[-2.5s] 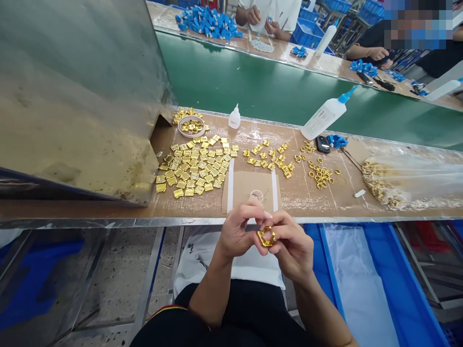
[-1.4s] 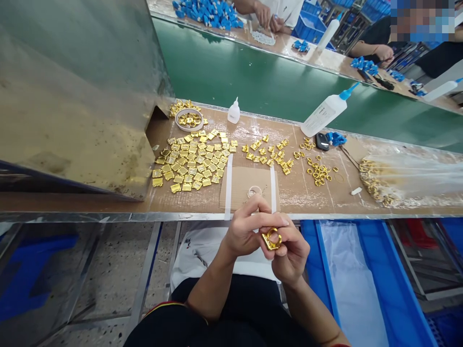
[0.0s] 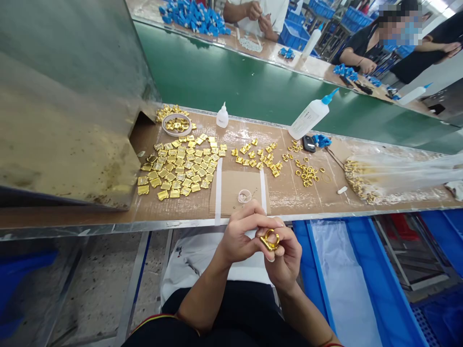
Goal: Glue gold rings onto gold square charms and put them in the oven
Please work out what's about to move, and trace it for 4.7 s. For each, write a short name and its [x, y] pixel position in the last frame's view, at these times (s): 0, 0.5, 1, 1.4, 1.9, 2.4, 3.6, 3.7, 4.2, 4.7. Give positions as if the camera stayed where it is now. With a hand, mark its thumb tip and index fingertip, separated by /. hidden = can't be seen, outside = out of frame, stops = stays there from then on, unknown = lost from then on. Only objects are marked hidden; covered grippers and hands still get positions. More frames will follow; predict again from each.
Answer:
gold square charm with ring attached: [270, 240] [274, 180] [280, 171] stops
gold square charm: hidden hidden hidden hidden [202, 191] [227, 192] [228, 211] stops
thin wooden toothpick: hidden [251, 196] [251, 196] [251, 196] [251, 196] [250, 193] [253, 193] [253, 193] [247, 204] [239, 208]
left hand: [283, 252]/[284, 227] [234, 216]/[240, 204] [174, 208]/[180, 206] [195, 188]/[201, 185] [207, 192]/[200, 198] [231, 192]/[231, 190] [235, 215]/[231, 209] [235, 216]/[232, 209] stops
right hand: [275, 248]/[263, 245] [276, 182]/[276, 183] [269, 185]/[269, 186] [270, 194]/[268, 195] [253, 200]/[251, 195] [248, 192]/[241, 193] [256, 187]/[253, 192] [257, 187]/[253, 191] [255, 200]/[252, 203] [242, 205]/[241, 210]

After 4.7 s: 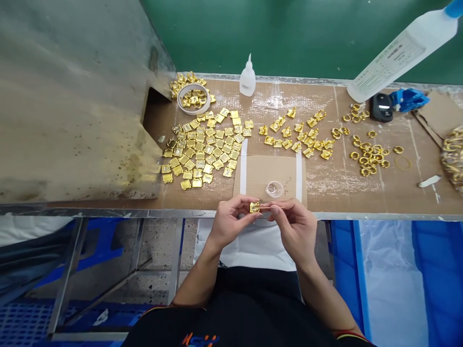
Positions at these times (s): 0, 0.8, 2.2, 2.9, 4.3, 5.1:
thin wooden toothpick: [267, 207] [265, 208] [284, 192] [286, 188] [264, 208] [265, 207]
right hand: [271, 205]/[269, 209] [267, 207]/[264, 209] [289, 195]/[284, 197] [293, 184]/[286, 189] [268, 207]/[262, 208] [271, 206]/[264, 208]

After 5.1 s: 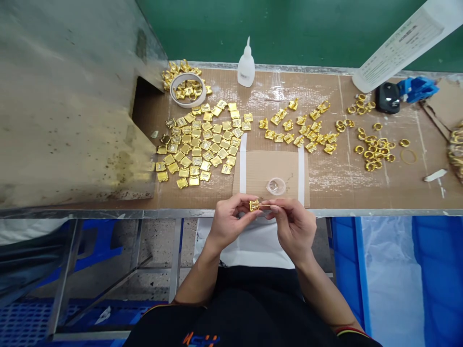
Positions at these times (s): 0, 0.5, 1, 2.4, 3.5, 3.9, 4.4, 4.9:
thin wooden toothpick: [266, 205] [266, 207] [267, 207] [284, 189] [267, 208] stops
right hand: [273, 205]/[266, 206] [274, 205]/[265, 209] [271, 206]/[263, 210] [286, 186]/[278, 191] [273, 205]/[267, 207] [269, 206]/[265, 206] [270, 204]/[265, 206] [271, 203]/[267, 206]

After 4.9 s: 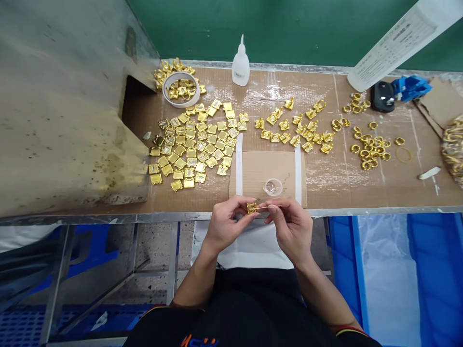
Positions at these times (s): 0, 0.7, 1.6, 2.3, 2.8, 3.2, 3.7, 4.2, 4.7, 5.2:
gold square charm: [252, 207] [252, 208] [250, 206] [189, 257] [118, 327] [108, 324] outside [231, 292] [254, 225] [249, 220]
gold ring: hidden hidden hidden hidden hidden hidden hidden [255, 260] [287, 219] [264, 223]
left hand: [259, 213]/[255, 204] [260, 214]/[256, 204] [258, 212]/[255, 202] [197, 274]/[202, 244] [117, 341]/[132, 301] [106, 336]/[122, 301] outside/[83, 324] outside/[248, 246] [260, 253]/[259, 203] [260, 246]/[254, 206]
right hand: [268, 204]/[264, 207] [269, 204]/[264, 208] [284, 199]/[277, 202] [200, 273]/[189, 274] outside unknown

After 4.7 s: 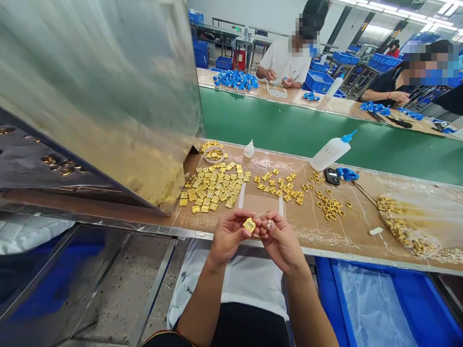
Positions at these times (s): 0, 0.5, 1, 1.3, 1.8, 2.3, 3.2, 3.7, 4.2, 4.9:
gold ring: [267, 225] [255, 224] [253, 219] [253, 220] [250, 222] [251, 222] [254, 224] [251, 220] [251, 221] [256, 225]
left hand: [252, 232]/[253, 216] [252, 232]/[250, 218] [255, 229]/[254, 216] [256, 229]/[255, 216] [255, 230]/[252, 217] [256, 232]/[254, 216] [258, 232]/[256, 219] [255, 227]/[253, 216] [258, 229]/[253, 217] [262, 232]/[260, 220]
right hand: [266, 223]/[264, 220] [255, 224]/[256, 220] [255, 221]/[251, 219] [255, 221]/[251, 223] [252, 223]/[247, 229] [254, 223]/[249, 223] [257, 222]/[253, 230] [254, 219]/[249, 226] [254, 219]/[249, 226] [257, 223]/[256, 231]

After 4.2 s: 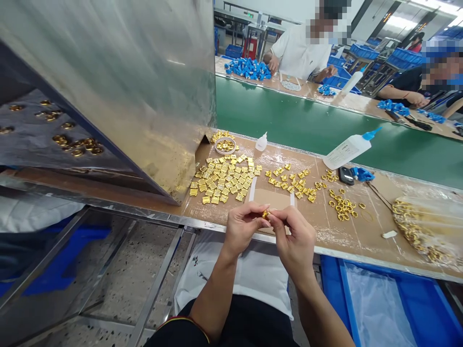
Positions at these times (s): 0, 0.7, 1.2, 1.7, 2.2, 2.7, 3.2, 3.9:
gold square charm: [265, 214] [271, 219] [274, 216] [276, 217] [280, 221] [289, 232] [292, 237] [295, 250]
gold ring: [268, 215] [274, 220] [277, 217] [279, 218] [282, 219] [289, 226] [291, 232] [297, 246]
left hand: [278, 224]/[270, 211] [282, 227]/[278, 214] [286, 225]/[281, 212] [284, 225]/[278, 212] [277, 217]/[284, 220] [284, 224]/[287, 232] [294, 240]/[295, 236] [303, 264]/[302, 248]
right hand: [272, 213]/[266, 220] [275, 218]/[273, 226] [279, 214]/[277, 218] [283, 215]/[278, 212] [279, 229]/[276, 221] [286, 225]/[283, 229] [288, 233]/[285, 234] [290, 243]/[289, 250]

